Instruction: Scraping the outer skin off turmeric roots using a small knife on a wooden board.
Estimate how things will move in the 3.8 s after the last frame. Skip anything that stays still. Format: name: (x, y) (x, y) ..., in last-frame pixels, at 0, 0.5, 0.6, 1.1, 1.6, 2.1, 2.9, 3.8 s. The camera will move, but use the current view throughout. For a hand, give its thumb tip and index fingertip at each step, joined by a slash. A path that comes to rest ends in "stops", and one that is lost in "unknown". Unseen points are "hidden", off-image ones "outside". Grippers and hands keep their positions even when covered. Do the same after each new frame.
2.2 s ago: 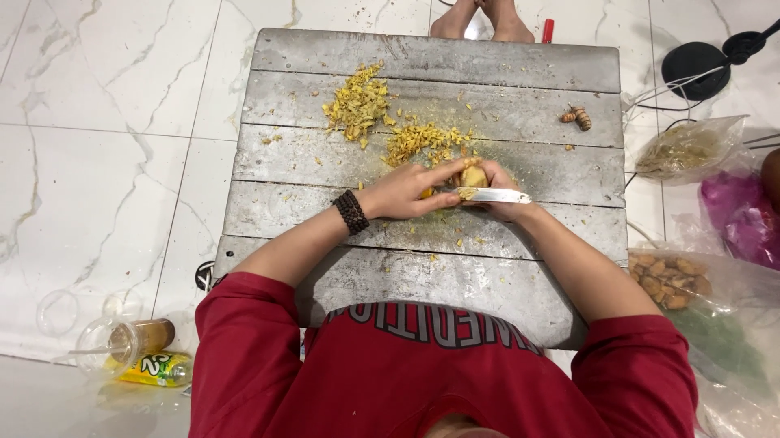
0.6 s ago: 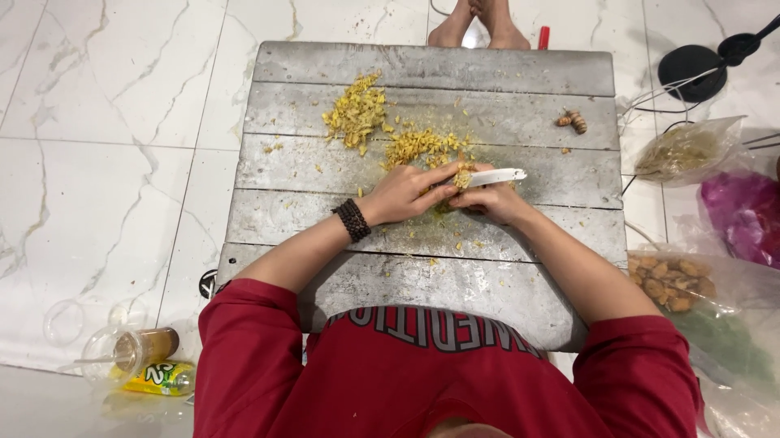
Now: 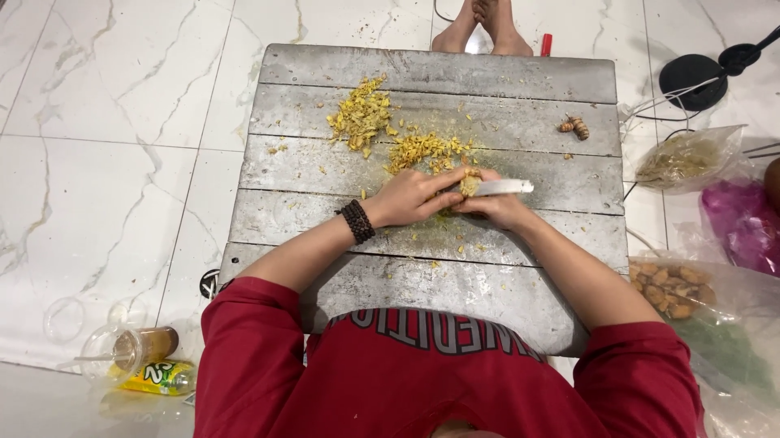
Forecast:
small knife with yellow handle: (480, 187) (480, 187) (478, 195) (478, 192) (478, 186) (475, 173) (478, 182) (473, 170)

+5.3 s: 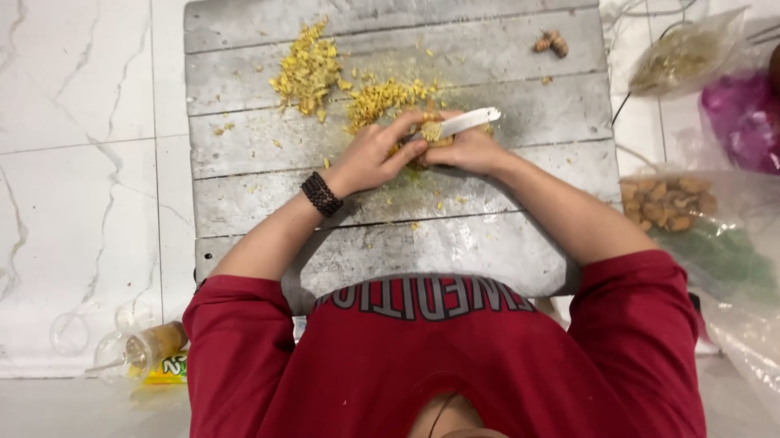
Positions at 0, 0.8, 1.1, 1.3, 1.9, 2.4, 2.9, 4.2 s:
small knife with yellow handle: (444, 128) (494, 158) (495, 149) (490, 168) (478, 160) (472, 157) (467, 141) (471, 155)
partly peeled yellow turmeric root: (436, 134) (482, 156) (482, 172) (477, 164) (464, 164) (459, 159) (455, 162) (459, 155)
left hand: (422, 146)/(430, 119) (470, 163)/(479, 141) (472, 167)/(478, 152) (470, 178)/(478, 155) (457, 172)/(464, 153) (451, 166)/(456, 151) (450, 159)/(449, 146) (443, 165)/(454, 143)
right hand: (423, 171)/(418, 146) (455, 183)/(462, 155) (460, 191)/(465, 172) (453, 194)/(461, 170) (439, 185)/(445, 159) (435, 183)/(439, 155) (441, 185)/(438, 157) (442, 179)/(442, 147)

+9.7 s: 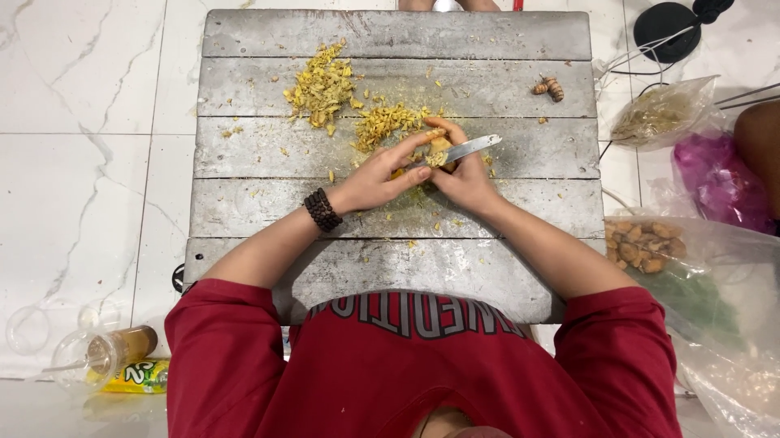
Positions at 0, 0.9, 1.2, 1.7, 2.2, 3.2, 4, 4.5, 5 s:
right hand: (422, 171)/(424, 121) (424, 171)/(426, 155) (428, 175)/(428, 158) (428, 173)/(426, 157) (424, 169)/(427, 159) (426, 167)/(428, 158) (426, 170)/(425, 152) (420, 168)/(430, 169) (423, 168)/(427, 152)

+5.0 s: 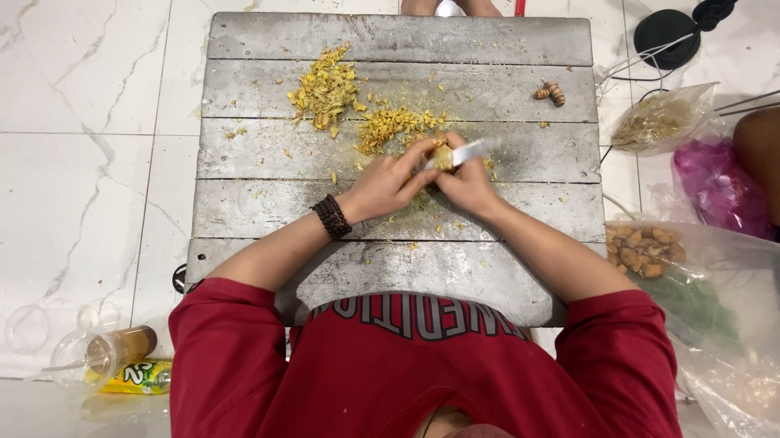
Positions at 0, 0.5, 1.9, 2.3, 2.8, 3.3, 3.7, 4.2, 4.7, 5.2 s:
small knife with yellow handle: (450, 157) (449, 145) (449, 150) (446, 138) (451, 147) (452, 152) (452, 153) (452, 156) (450, 149) (447, 137)
right hand: (424, 171)/(428, 155) (425, 170)/(434, 167) (427, 167)/(430, 152) (431, 171)/(438, 168) (424, 168)/(425, 150) (420, 168)/(424, 148) (425, 166)/(426, 144) (432, 170)/(427, 144) (429, 168)/(426, 148) (430, 163)/(437, 160)

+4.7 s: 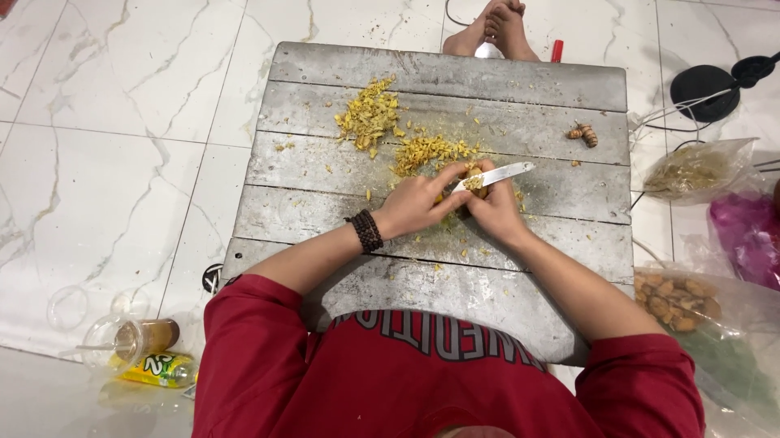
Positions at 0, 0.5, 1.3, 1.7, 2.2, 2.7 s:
small knife with yellow handle: (481, 180) (480, 169) (483, 172) (475, 164) (482, 178) (476, 166)
left hand: (465, 193)/(471, 167) (458, 190)/(465, 169) (459, 193)/(472, 163) (452, 184)/(465, 159) stops

